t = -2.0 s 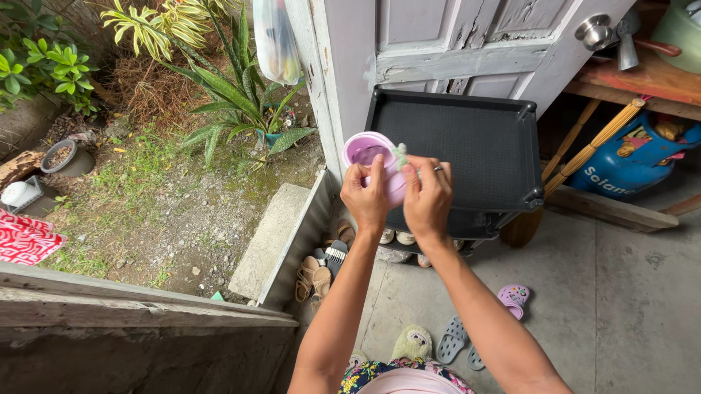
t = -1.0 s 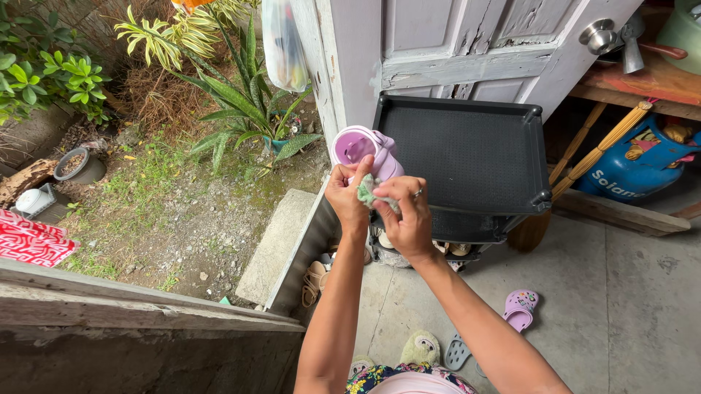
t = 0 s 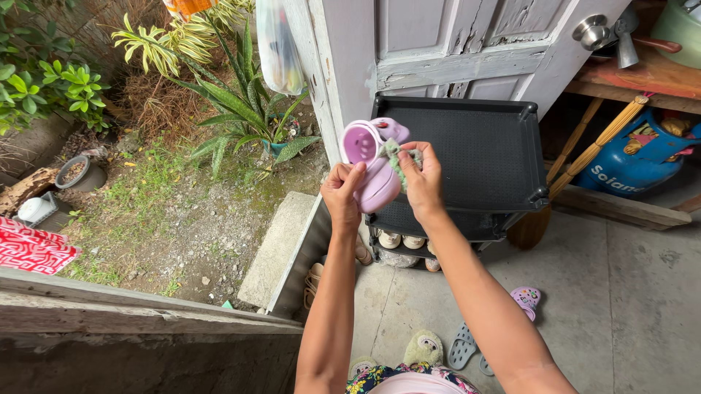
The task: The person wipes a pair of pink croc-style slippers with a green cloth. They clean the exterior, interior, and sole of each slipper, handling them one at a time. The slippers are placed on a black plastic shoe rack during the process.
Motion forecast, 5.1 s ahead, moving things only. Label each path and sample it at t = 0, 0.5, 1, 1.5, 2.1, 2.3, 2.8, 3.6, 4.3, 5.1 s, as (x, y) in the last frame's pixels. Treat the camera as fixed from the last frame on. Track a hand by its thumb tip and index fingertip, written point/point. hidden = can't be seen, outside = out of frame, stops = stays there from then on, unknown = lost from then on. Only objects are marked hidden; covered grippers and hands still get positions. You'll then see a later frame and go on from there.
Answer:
pink croc-style slipper with charms: (375, 164) (386, 169) (392, 170) (395, 174) (393, 185) (393, 182) (391, 174) (397, 182) (390, 175) (383, 164)
green cloth: (399, 160) (412, 149) (434, 140) (443, 153) (433, 156) (428, 154) (426, 163) (429, 174) (387, 166) (377, 186)
left hand: (361, 167)/(352, 186) (349, 173)/(355, 176) (352, 181)/(348, 196) (353, 184)/(345, 200) (386, 193)/(365, 209) (396, 198)/(372, 214) (399, 193)/(381, 207) (380, 189)/(379, 196) (384, 187)/(379, 192) (371, 185)/(370, 186)
right hand: (402, 152)/(400, 152) (412, 145)/(420, 142) (437, 135)/(446, 134) (445, 136)/(443, 134) (421, 150)/(427, 156) (424, 151)/(423, 156) (408, 164)/(423, 154) (407, 175)/(426, 167) (390, 174)/(393, 163) (386, 190)/(386, 182)

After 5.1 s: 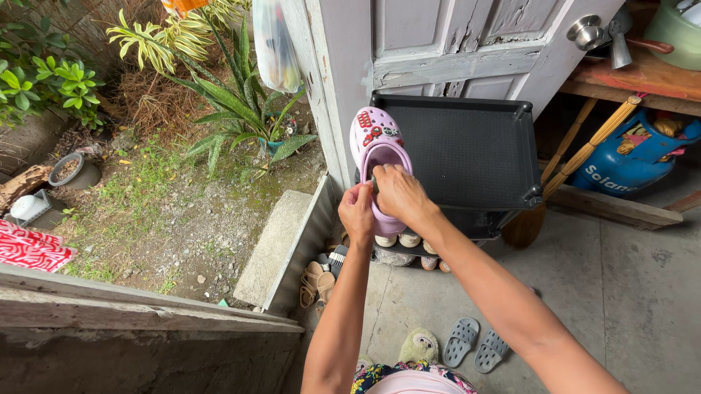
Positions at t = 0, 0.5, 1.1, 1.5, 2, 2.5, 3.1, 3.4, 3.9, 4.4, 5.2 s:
pink croc-style slipper with charms: (380, 162) (379, 163) (375, 165) (385, 167) (393, 172) (398, 180) (400, 191) (395, 185) (382, 182) stops
green cloth: (373, 184) (373, 198) (413, 166) (409, 149) (425, 146) (440, 156) (449, 164) (444, 139) (455, 151) (420, 160) (370, 166)
left hand: (367, 183)/(367, 184) (362, 181)/(362, 181) (358, 188)/(356, 177) (370, 193)/(362, 173) (374, 199)/(371, 178) (371, 211)/(373, 183) (368, 223)/(384, 194) (363, 212)/(378, 187) (363, 209)/(372, 183) (357, 202)/(359, 192) (355, 202)/(349, 192)
right hand: (383, 187)/(383, 180) (381, 200)/(373, 193) (430, 164)/(417, 157) (417, 156)/(420, 139) (431, 148)/(435, 142) (445, 145)/(442, 140) (451, 146)/(442, 145) (429, 134)/(440, 135) (403, 140)/(411, 128) (379, 164)/(371, 152) (372, 161)/(365, 148)

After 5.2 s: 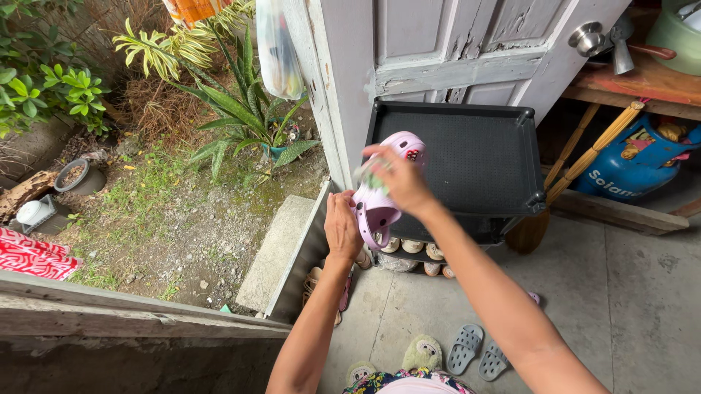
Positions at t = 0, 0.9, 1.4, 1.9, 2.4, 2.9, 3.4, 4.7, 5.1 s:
pink croc-style slipper with charms: (382, 188) (384, 179) (382, 175) (388, 174) (382, 170) (386, 168) (379, 176) (393, 185) (398, 177)
green cloth: (372, 172) (412, 150) (421, 166) (400, 151) (396, 173) (393, 169) (380, 181) hidden hidden
left hand: (358, 207)/(352, 198) (367, 206)/(360, 187) (365, 193)/(358, 180) (374, 194)/(366, 181) (383, 199)/(359, 175) (382, 203)/(363, 174) (361, 197)/(347, 169) (370, 203)/(367, 179) (376, 200)/(368, 175)
right hand: (374, 167)/(367, 154) (416, 156)/(418, 144) (425, 158)/(429, 149) (401, 158)/(401, 142) (401, 170)/(392, 163) (400, 176)/(392, 172) (382, 183)/(376, 181) (398, 153)/(388, 150) (384, 183)/(378, 178)

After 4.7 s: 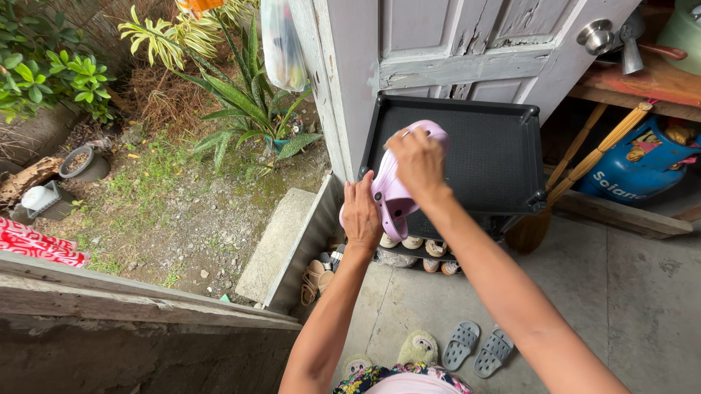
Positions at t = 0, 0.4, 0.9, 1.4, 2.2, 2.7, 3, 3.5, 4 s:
pink croc-style slipper with charms: (394, 177) (400, 169) (393, 179) (395, 172) (394, 171) (392, 163) (390, 161) (384, 162) (407, 192)
green cloth: hidden hidden (404, 139) (418, 105) (405, 134) (393, 156) (393, 163) (412, 164) (425, 164)
left hand: (371, 195)/(368, 171) (377, 192)/(369, 166) (374, 198)/(370, 179) (376, 193)/(377, 178) (381, 183)/(379, 169) (381, 184)/(383, 175) (378, 177)/(375, 170) (381, 172)/(356, 165) (379, 176)/(350, 139)
right hand: (400, 145)/(390, 142) (386, 175)/(380, 170) (403, 135)/(402, 128) (416, 104)/(416, 96) (410, 139)/(405, 127) (396, 162)/(393, 152) (389, 168)/(389, 158) (406, 175)/(415, 155) (427, 178)/(423, 159)

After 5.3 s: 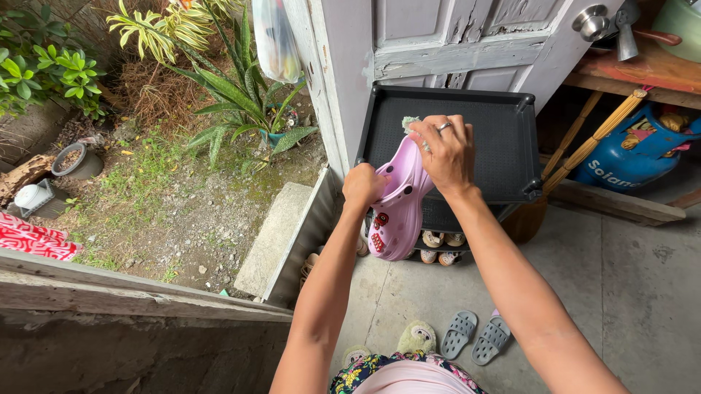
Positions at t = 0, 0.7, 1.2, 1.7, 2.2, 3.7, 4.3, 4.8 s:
pink croc-style slipper with charms: (400, 198) (400, 179) (387, 176) (376, 172) (368, 167) (383, 163) (392, 157) (393, 158)
green cloth: (413, 127) (400, 156) (388, 171) (387, 197) (401, 201) (429, 139) (427, 138) (435, 149)
left hand: (389, 178)/(375, 179) (379, 174)/(374, 180) (364, 176)/(366, 179) (359, 173)/(359, 174) (350, 173)/(353, 173) (382, 179)/(389, 179) (395, 179)/(405, 178) (399, 179)/(406, 180)
right hand: (410, 136)/(413, 127) (395, 166)/(395, 154) (393, 178)/(389, 167) (397, 201)/(390, 195) (405, 205)/(398, 197) (423, 147)/(431, 131) (430, 163)/(419, 140) (428, 165)/(426, 144)

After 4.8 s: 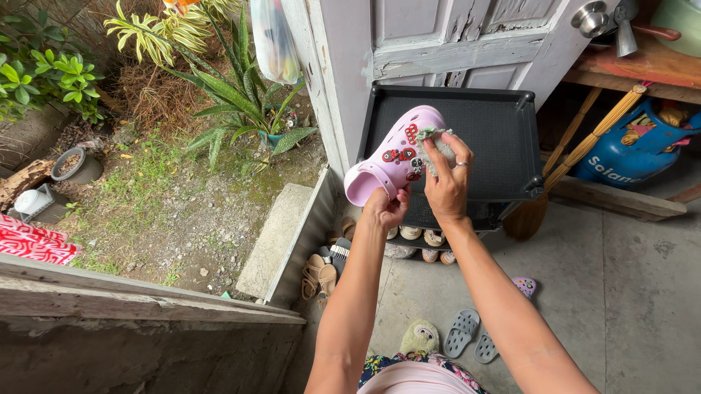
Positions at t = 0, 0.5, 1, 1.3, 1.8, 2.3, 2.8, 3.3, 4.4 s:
pink croc-style slipper with charms: (392, 156) (394, 155) (397, 150) (390, 156) (381, 178) (369, 198) (356, 217) (353, 211) (384, 236)
green cloth: (435, 148) (433, 153) (431, 164) (433, 177) (423, 166) (403, 183) (400, 222) (397, 258) (401, 303)
left hand: (399, 177)/(407, 179) (400, 177)/(408, 177) (403, 170)/(411, 170) (390, 172)/(396, 174) (360, 191)/(353, 193) (352, 189)/(351, 192) (366, 199)/(364, 202) (364, 207)/(369, 188) (388, 277)/(369, 255)
right hand: (428, 164)/(425, 143) (429, 164)/(433, 150) (423, 173)/(436, 169) (432, 183)/(441, 178) (425, 175)/(429, 158) (396, 186)/(402, 172) (395, 217)/(410, 220) (395, 236)/(403, 244) (406, 275)/(412, 285)

